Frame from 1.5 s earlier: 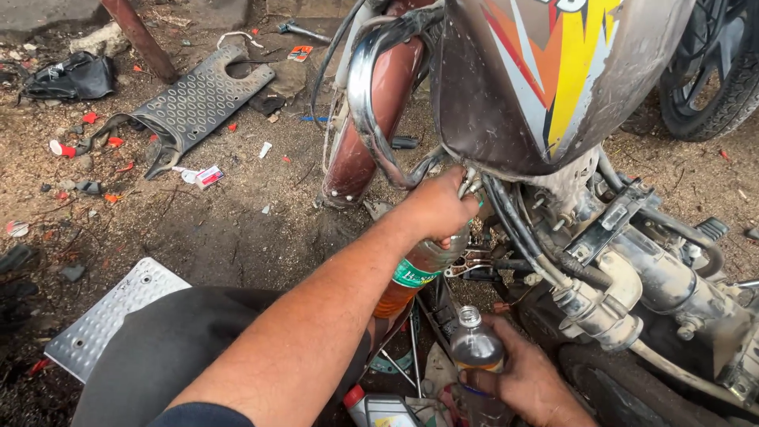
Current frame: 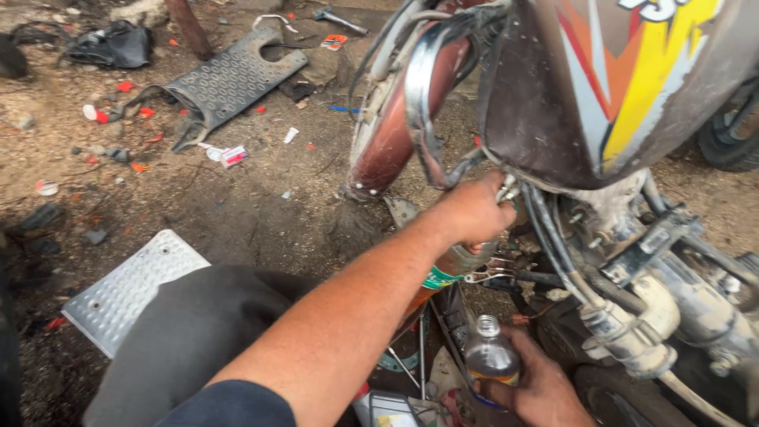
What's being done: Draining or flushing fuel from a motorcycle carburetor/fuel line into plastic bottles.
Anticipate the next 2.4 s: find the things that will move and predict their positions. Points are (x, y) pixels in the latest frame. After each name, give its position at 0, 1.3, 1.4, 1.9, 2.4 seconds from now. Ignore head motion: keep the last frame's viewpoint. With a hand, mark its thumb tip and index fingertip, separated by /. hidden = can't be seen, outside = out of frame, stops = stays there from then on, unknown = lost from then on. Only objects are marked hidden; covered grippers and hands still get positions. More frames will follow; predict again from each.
clear plastic bottle with orange and blue label: (493, 365) (495, 368) (495, 367) (496, 365) (496, 396)

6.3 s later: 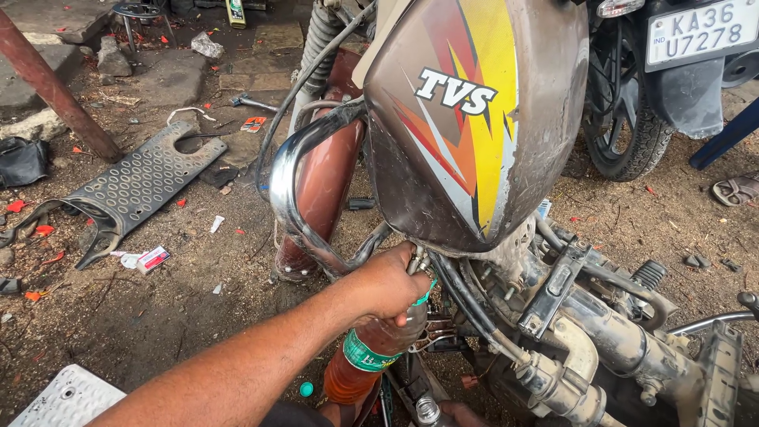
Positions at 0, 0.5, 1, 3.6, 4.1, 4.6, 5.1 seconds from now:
left hand: (423, 281)/(410, 250) (424, 276)/(412, 247) (430, 276)/(420, 245) (428, 278)/(416, 247) (431, 278)/(421, 246) (432, 279)/(421, 250) (435, 278)/(427, 248)

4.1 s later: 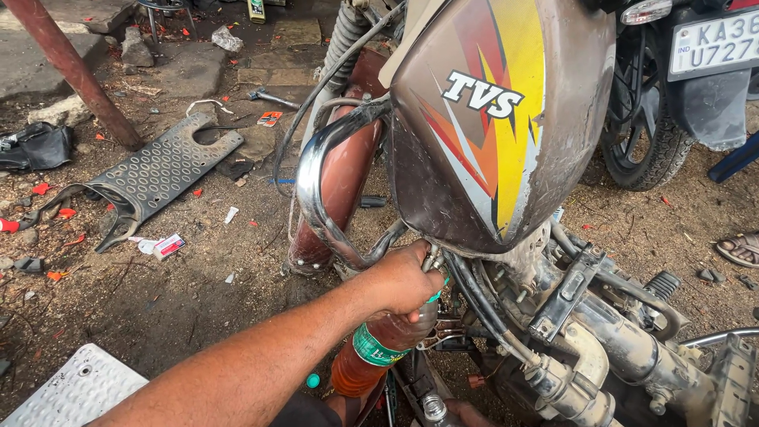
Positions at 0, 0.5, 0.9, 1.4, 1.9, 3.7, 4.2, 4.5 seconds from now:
left hand: (436, 278)/(428, 247) (437, 279)/(427, 251) (440, 279)/(433, 249) (438, 277)/(441, 266) (438, 278)/(441, 263) (443, 281)/(436, 257) (443, 279)/(436, 259) (445, 280)/(432, 251)

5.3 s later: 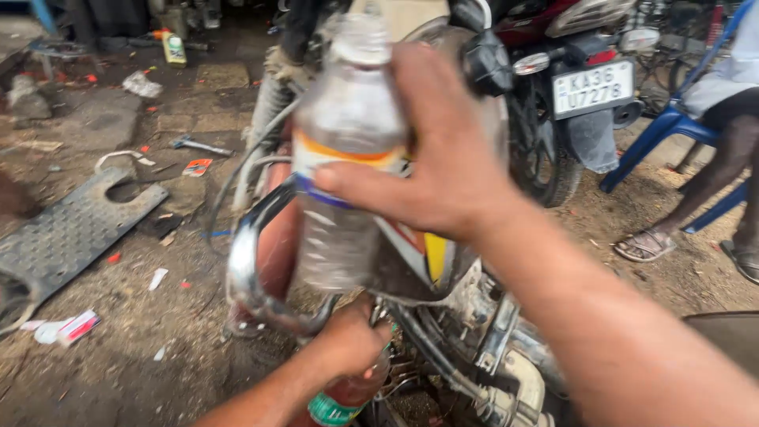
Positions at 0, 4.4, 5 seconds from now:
green-labelled plastic bottle of amber fuel: (339, 403) (347, 417) (343, 420)
clear plastic bottle with orange and blue label: (347, 166) (324, 182) (468, 308)
left hand: (389, 325)/(378, 316) (389, 340)/(376, 308) (390, 335)/(393, 328)
right hand: (326, 189)/(366, 69) (291, 210)/(345, 106) (461, 348)/(496, 233)

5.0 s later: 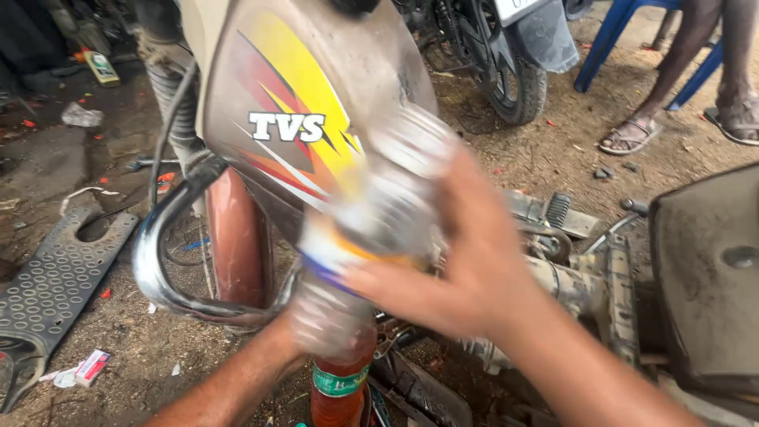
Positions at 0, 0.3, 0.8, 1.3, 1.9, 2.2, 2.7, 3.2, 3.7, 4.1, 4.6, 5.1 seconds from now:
green-labelled plastic bottle of amber fuel: (340, 380) (349, 368) (352, 370) (354, 372) (353, 375) (352, 375) (355, 375) (352, 377) (346, 374) stops
clear plastic bottle with orange and blue label: (362, 243) (435, 371) (415, 377) (418, 376) (406, 366) (397, 363) (399, 362) (399, 365) (402, 362) (413, 368) (418, 367) (418, 364)
left hand: (365, 290)/(371, 283) (365, 286)/(363, 282) (360, 286)/(359, 281) (360, 285)/(360, 287) (362, 287)/(363, 289) (357, 284)/(360, 286) (357, 283)/(359, 285) (359, 282)/(363, 293) (360, 282)/(360, 292) stops
right hand: (357, 286)/(379, 156) (419, 407)/(437, 313) (409, 407)/(417, 326) (410, 406)/(417, 328) (405, 400)/(394, 309) (400, 399)/(378, 292) (400, 398)/(379, 293) (404, 398)/(381, 293) (391, 394)/(402, 316) (397, 398)/(415, 316) (405, 396)/(421, 316) (408, 395)/(418, 314)

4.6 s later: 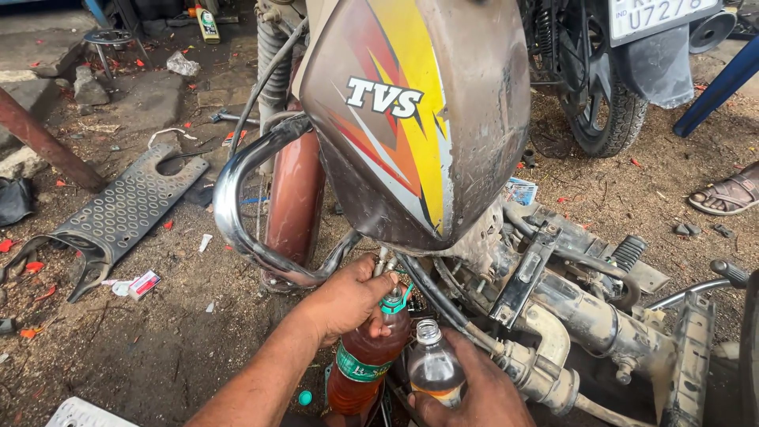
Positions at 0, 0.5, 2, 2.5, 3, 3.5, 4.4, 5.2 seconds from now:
right hand: (418, 400)/(450, 326) (420, 399)/(447, 324) (411, 392)/(444, 322) (411, 382)/(445, 319) stops

